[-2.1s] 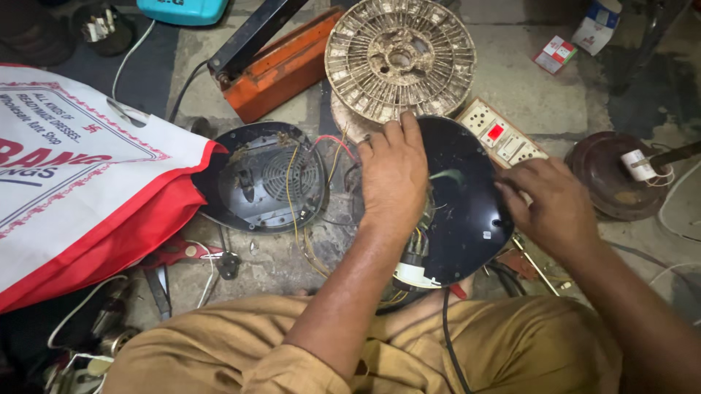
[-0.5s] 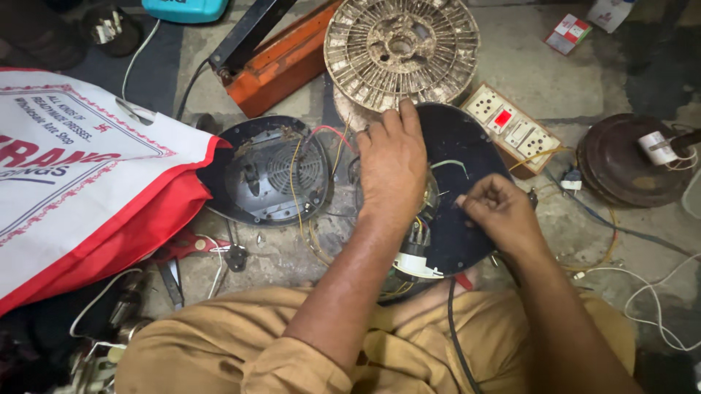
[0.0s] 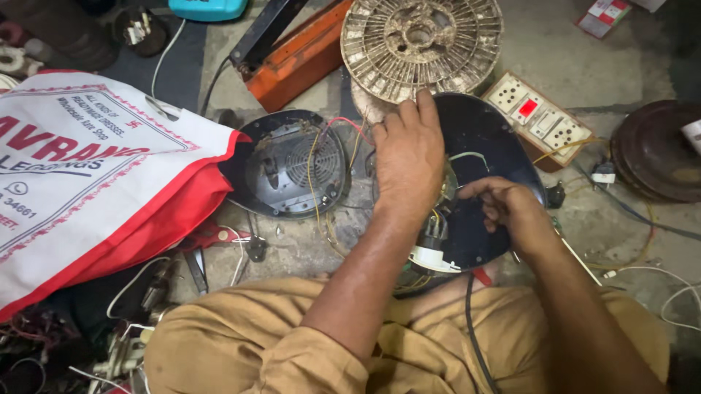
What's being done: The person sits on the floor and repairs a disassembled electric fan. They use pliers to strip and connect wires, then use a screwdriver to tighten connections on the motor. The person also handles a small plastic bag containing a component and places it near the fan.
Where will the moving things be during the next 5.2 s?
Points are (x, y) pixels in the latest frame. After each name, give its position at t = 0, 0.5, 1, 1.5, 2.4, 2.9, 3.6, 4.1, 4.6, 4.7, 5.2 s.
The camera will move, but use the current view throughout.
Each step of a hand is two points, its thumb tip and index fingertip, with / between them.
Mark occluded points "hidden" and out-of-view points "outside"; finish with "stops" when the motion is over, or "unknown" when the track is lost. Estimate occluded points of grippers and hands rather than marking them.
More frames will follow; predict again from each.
black plastic motor housing: (458, 183) (457, 181) (459, 184) (460, 186) (445, 208) (442, 170) (436, 171) (442, 174) stops
left hand: (424, 127)/(417, 88) (424, 130)/(416, 89) (424, 130)/(418, 90) (425, 135)/(419, 88) (382, 167)/(379, 121) (378, 133)/(372, 82) (425, 143)/(449, 138) (436, 150)/(440, 148) stops
right hand: (495, 191)/(464, 192) (471, 206)/(463, 194) (470, 200)/(470, 194) (495, 180)/(502, 163) (521, 164)/(531, 150) (508, 132)/(511, 115) (475, 148)/(478, 130) (450, 173)/(449, 173) (448, 167)/(446, 173) (447, 167)/(446, 173) (448, 165)/(447, 165)

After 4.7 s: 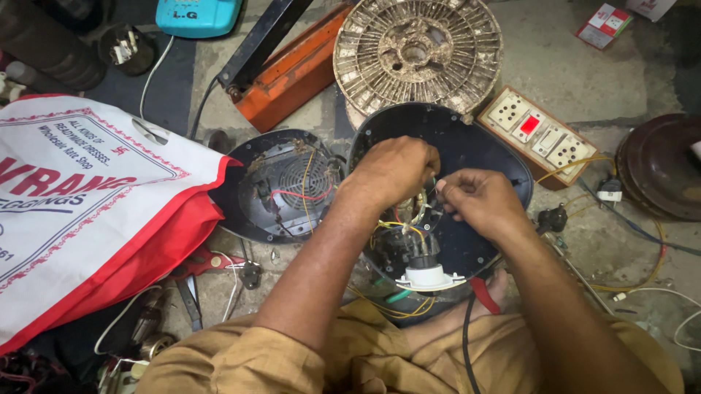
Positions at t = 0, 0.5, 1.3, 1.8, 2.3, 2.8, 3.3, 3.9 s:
right hand: (441, 186)/(440, 191) (442, 184)/(441, 183) (455, 189)/(452, 171) (434, 202)/(441, 180) (436, 198)/(437, 185) (439, 191)/(435, 199) (442, 209)/(453, 184) (445, 200)/(452, 196)

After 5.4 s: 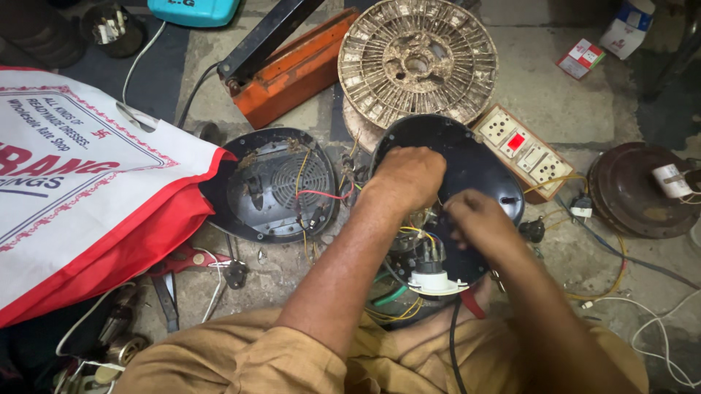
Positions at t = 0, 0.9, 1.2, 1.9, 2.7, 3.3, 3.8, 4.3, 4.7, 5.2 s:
green-handled long-nose pliers: (392, 290) (392, 290) (392, 290) (390, 289) (462, 370) (530, 290) (506, 270) (501, 266) stops
right hand: (448, 210)/(448, 211) (476, 276)/(471, 280) (417, 308)/(410, 302) (401, 267)/(405, 272) (457, 393)/(449, 388) (538, 327)/(540, 290) (529, 303)/(521, 266) (516, 301)/(516, 259) (517, 296)/(517, 259) (521, 304)/(513, 263)

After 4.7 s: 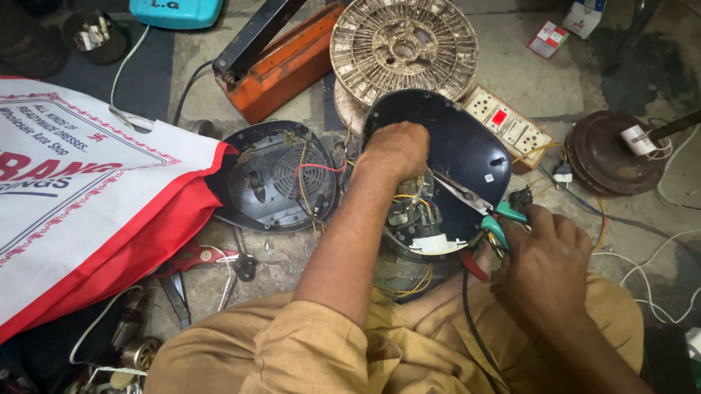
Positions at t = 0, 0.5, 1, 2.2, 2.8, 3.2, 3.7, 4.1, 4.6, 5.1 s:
green-handled long-nose pliers: (491, 210) (489, 215) (489, 215) (495, 213) (492, 210) (493, 207) (486, 211) (559, 195) (488, 231) (510, 217)
left hand: (414, 159)/(415, 152) (414, 158)/(414, 153) (411, 161)/(413, 152) (416, 162)/(417, 155) (413, 159)/(415, 152) (413, 162)/(417, 151) (411, 161)/(417, 152) (412, 155)/(418, 149) (415, 147)/(424, 124) (412, 152)/(422, 131)
right hand: (507, 252)/(504, 219) (510, 259)/(501, 224) (511, 246)/(503, 252) (523, 249)/(509, 221) (512, 241)/(503, 221) (519, 240)/(506, 217) (512, 245)/(500, 220) (552, 236)/(547, 217) (500, 237)/(501, 229) (423, 151)/(417, 134)

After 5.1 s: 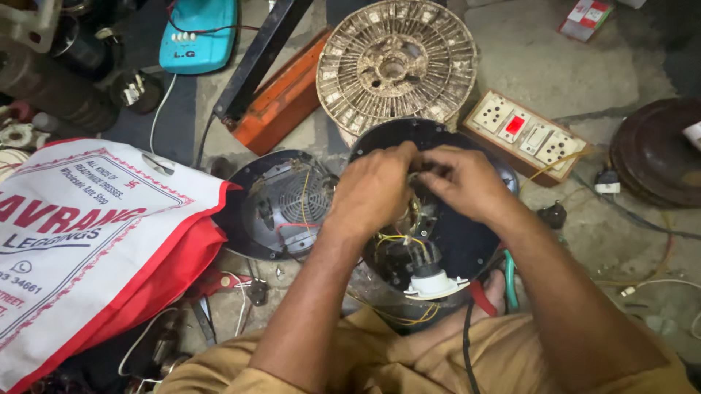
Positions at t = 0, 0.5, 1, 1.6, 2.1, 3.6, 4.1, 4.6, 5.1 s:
left hand: (403, 186)/(412, 161) (405, 180)/(404, 172) (398, 181)/(391, 179) (403, 179)/(396, 176) (398, 179)/(391, 176) stops
right hand: (424, 177)/(417, 159) (421, 180)/(418, 171) (417, 183)/(413, 178) (416, 187)/(414, 183) (418, 193)/(415, 189) (419, 202)/(415, 200) (409, 200)/(415, 204) (408, 205)/(412, 202) (409, 206)/(412, 205)

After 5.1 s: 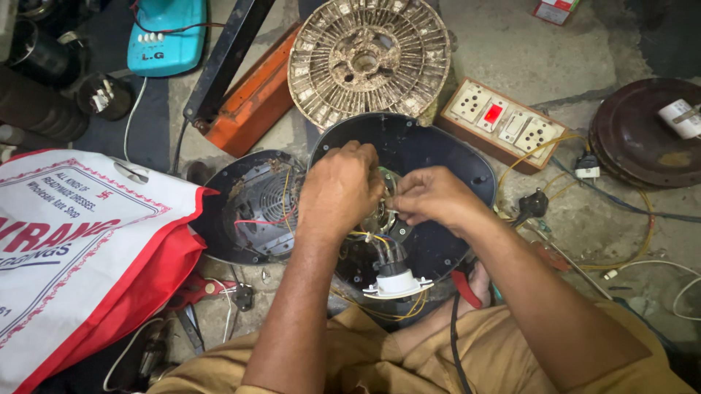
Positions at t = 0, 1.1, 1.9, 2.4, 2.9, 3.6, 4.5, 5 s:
black plastic motor housing: (400, 204) (397, 204) (385, 210) (360, 241) (357, 245) (353, 296) (360, 287) (358, 286)
left hand: (372, 174)/(366, 169) (385, 207)/(384, 190) (362, 214)/(360, 197) (343, 236)/(334, 207) (339, 241)/(346, 198) (338, 296)/(331, 266) (343, 296)/(364, 282) (344, 295)/(364, 281)
right hand: (392, 201)/(396, 200) (395, 194)/(390, 194) (382, 199)/(383, 197) (357, 223)/(359, 219) (357, 228)/(360, 223) (375, 276)/(358, 257) (387, 286)/(373, 275) (368, 289)/(367, 283)

